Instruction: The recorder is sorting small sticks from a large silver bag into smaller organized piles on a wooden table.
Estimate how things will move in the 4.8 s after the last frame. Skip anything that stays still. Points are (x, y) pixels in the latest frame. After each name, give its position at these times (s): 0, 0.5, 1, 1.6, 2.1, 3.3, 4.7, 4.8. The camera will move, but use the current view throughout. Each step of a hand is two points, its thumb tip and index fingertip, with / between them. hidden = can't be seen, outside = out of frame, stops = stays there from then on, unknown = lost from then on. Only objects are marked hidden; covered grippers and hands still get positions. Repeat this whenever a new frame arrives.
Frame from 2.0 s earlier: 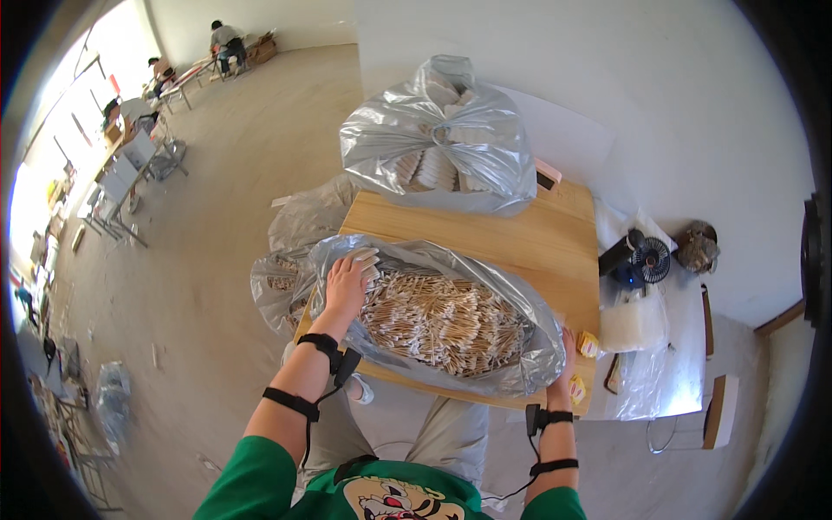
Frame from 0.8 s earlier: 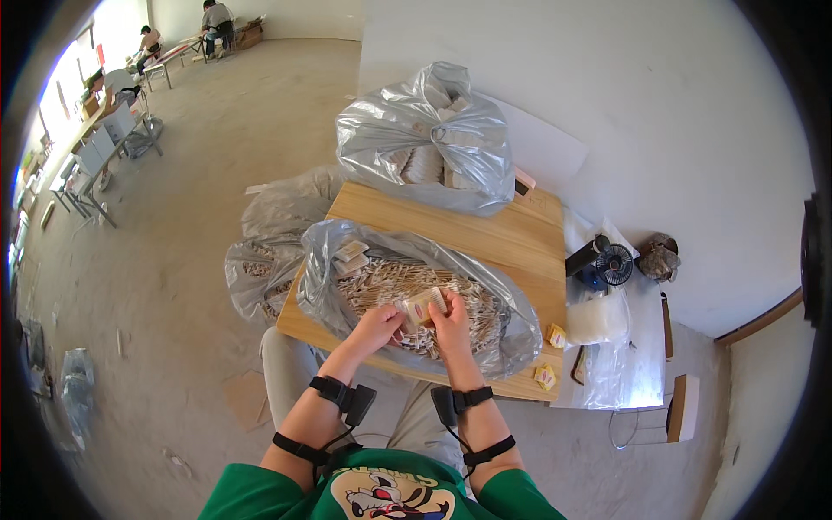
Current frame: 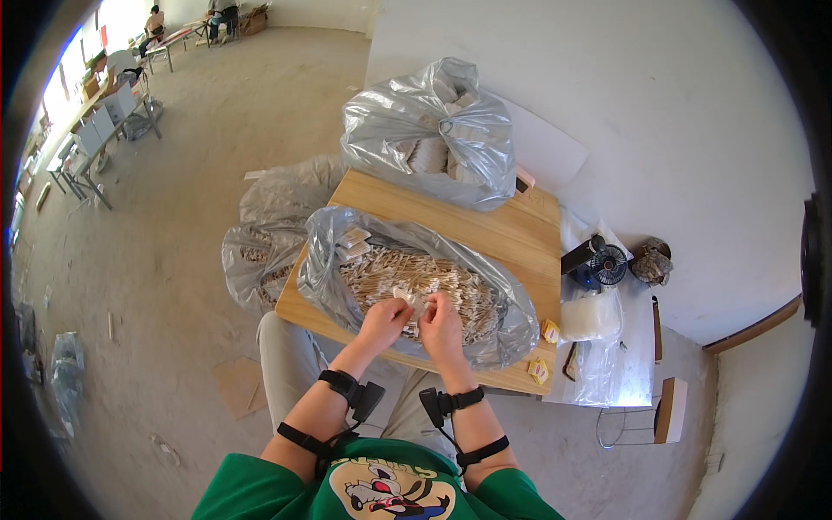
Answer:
small clear plastic pouch: (415, 309) (413, 311) (414, 300) (411, 305) (404, 297) (363, 289) (432, 305) (438, 308)
bundle of cotton swabs: (415, 316) (415, 315) (414, 300) (412, 307) (407, 301) (419, 283) hidden hidden
left hand: (412, 311)/(405, 316) (411, 319)/(403, 319) (409, 303)/(398, 299) (405, 288)/(401, 292) (387, 278)/(384, 288) (347, 270)/(342, 287) (424, 288)/(421, 290) (429, 290)/(424, 295)
right hand: (427, 311)/(432, 299) (427, 309)/(425, 301) (436, 295)/(435, 287) (426, 285)/(421, 290) (427, 296)/(420, 299) (433, 270)/(434, 271) (447, 293)/(452, 293) (460, 297)/(464, 298)

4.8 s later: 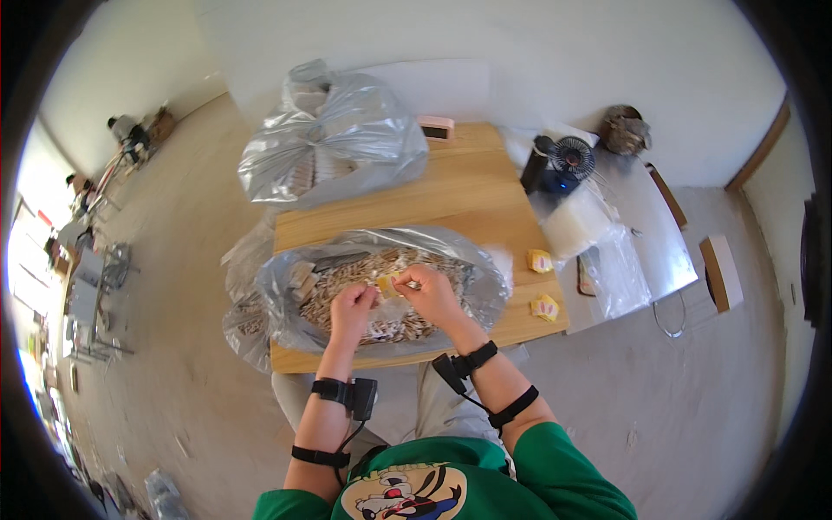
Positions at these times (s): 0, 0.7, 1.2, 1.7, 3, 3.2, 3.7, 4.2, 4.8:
small clear plastic pouch: (387, 304) (408, 311) (334, 291) (403, 299) hidden hidden hidden hidden hidden
small yellow label card: (385, 283) (413, 296) (537, 302) (537, 297) hidden hidden hidden hidden hidden
small clear plastic pouch: hidden hidden hidden hidden (296, 280) (305, 273) (311, 273) (376, 303) (366, 319)
bundle of cotton swabs: hidden hidden hidden hidden (296, 280) (305, 273) (311, 273) (378, 301) (368, 321)
left hand: (373, 291)/(372, 297) (399, 300)/(394, 302) (319, 279)/(317, 284) (374, 280)/(382, 289) (300, 288)/(294, 281) (311, 283)/(303, 277) (304, 279)/(301, 276) (351, 307)/(357, 312) (364, 305)/(364, 313)
right hand: (399, 284)/(404, 283) (425, 300)/(425, 296) (537, 304)/(538, 304) (538, 302)/(539, 300) (478, 278)/(472, 259) (508, 265)/(493, 253) (522, 257)/(521, 249) (383, 296)/(385, 279) (366, 313)/(362, 300)

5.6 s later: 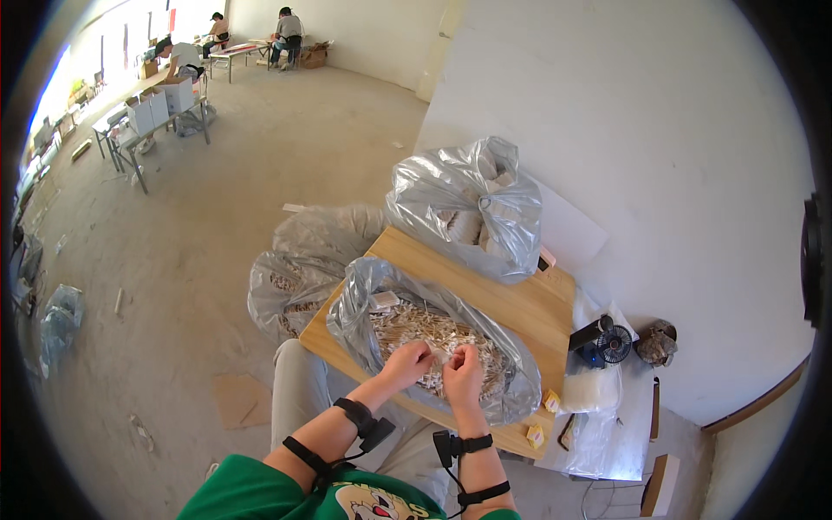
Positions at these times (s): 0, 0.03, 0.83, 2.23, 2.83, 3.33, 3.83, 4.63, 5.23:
small clear plastic pouch: (438, 360) (438, 359) (435, 343) (431, 355) (407, 341) (407, 326) (398, 324) (401, 325) (426, 344)
bundle of cotton swabs: (438, 364) (438, 363) (434, 343) (437, 357) (441, 351) (446, 338) (445, 335) hidden hidden
small yellow label card: hidden hidden (433, 344) (432, 355) (412, 342) (422, 345) (432, 348) (533, 433) hidden
left hand: (434, 359)/(426, 359) (434, 358)/(426, 358) (426, 341)/(420, 341) (423, 333)/(413, 342) (395, 318)/(387, 326) (403, 308)/(396, 313) (394, 305)/(388, 308) (392, 304)/(389, 309) (417, 320)/(415, 327)
right hand: (449, 360)/(455, 352) (452, 359)/(458, 351) (452, 357)/(450, 350) (453, 348)/(448, 352) (458, 338)/(457, 350) (434, 335)/(433, 333) (435, 347)/(437, 344) (534, 438)/(539, 437) (496, 397)/(498, 391)

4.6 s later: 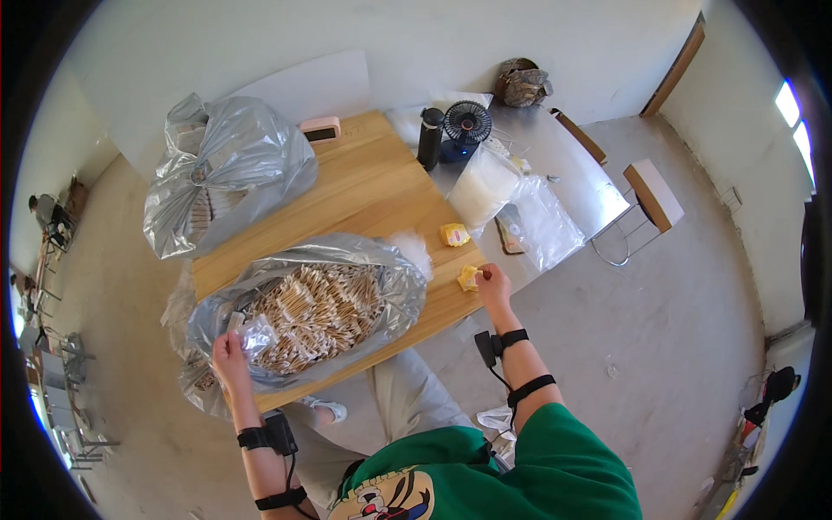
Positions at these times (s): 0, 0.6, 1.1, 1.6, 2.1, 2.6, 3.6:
small clear plastic pouch: (257, 335) (280, 333) (291, 340) stops
left hand: (233, 333)/(238, 337) (251, 327)/(258, 332) (264, 335)/(271, 342) stops
right hand: (477, 276)/(482, 269) (376, 307)/(372, 301) (310, 327)/(305, 322) (311, 334)/(308, 326) (312, 339)/(311, 329) (310, 341)/(307, 335) (317, 324)/(314, 323)

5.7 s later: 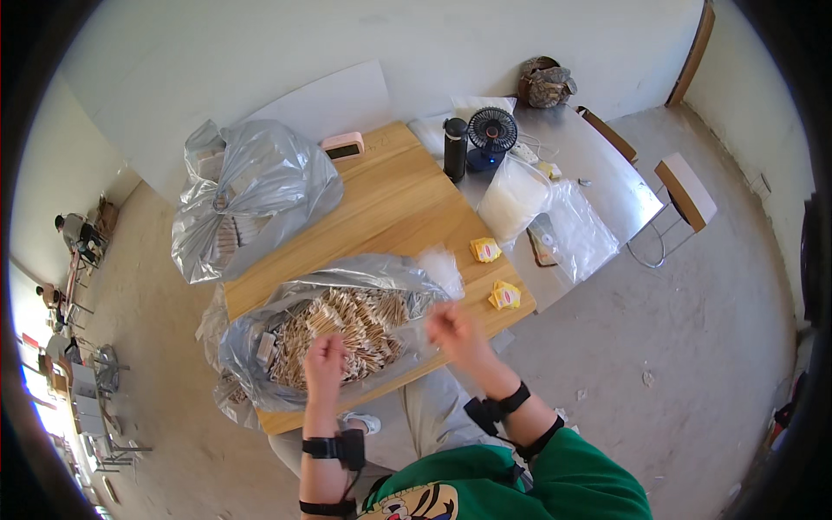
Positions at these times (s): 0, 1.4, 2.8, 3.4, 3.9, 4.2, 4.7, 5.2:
small clear plastic pouch: (266, 347) (311, 331) (337, 364) (329, 353) (325, 363) (322, 360) (320, 352) (339, 359)
bundle of cotton swabs: (266, 347) (312, 329) (339, 366) (329, 352) (328, 365) (324, 362) (323, 353) (342, 358)
left hand: (340, 338)/(344, 341) (301, 339)/(310, 342) (335, 370)/(334, 377) (308, 361)/(299, 363) (320, 357)/(317, 358) (305, 351)/(310, 349) (291, 350)/(297, 350) (320, 353)/(321, 360)
right hand: (429, 325)/(431, 321) (353, 323)/(352, 304) (341, 357)/(334, 346) (350, 343)/(341, 336) (321, 342)/(324, 345) (317, 339)/(319, 343) (333, 356)/(333, 348) (342, 340)/(349, 345)

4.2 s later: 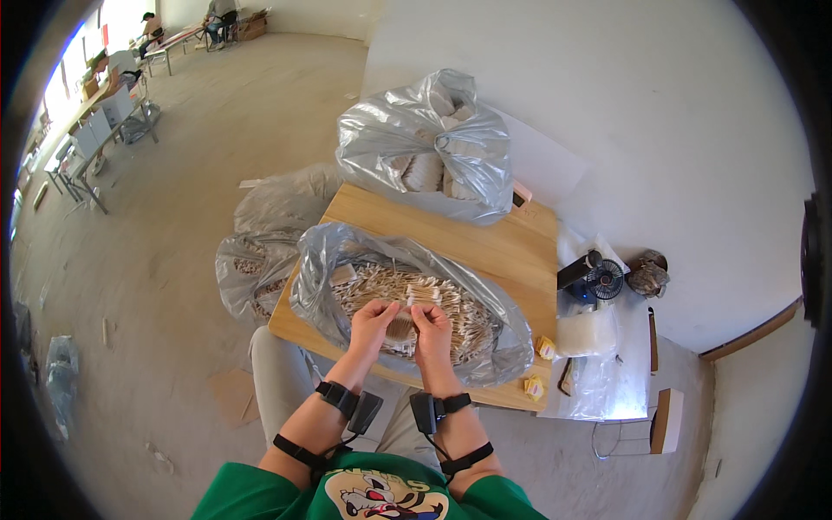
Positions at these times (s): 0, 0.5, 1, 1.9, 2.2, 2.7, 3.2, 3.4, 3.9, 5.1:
small clear plastic pouch: (402, 322) (399, 314) (406, 332) (379, 312) (370, 308) (398, 316) (385, 315) (406, 329) (458, 362) hidden
bundle of cotton swabs: (402, 325) (400, 317) (408, 333) (422, 313) (419, 295) stops
small yellow label card: hidden hidden hidden (382, 314) (375, 310) (405, 325) (510, 371) (533, 385) hidden hidden
left hand: (397, 304)/(400, 306) (382, 292)/(385, 297) (403, 316)/(395, 320) (359, 293)/(353, 301) (351, 291)/(347, 300) (388, 299)/(383, 297) (368, 294)/(363, 301) (393, 302)/(386, 310) (453, 338)/(450, 339) (343, 286)/(343, 271)
right hand: (417, 305)/(413, 309) (405, 326)/(406, 320) (421, 320)/(417, 328) (441, 300)/(437, 310) (433, 294)/(437, 289) (421, 321)/(412, 317) (511, 379)/(514, 370) (536, 392)/(534, 388) (536, 383)/(540, 381) (536, 372)/(536, 371)

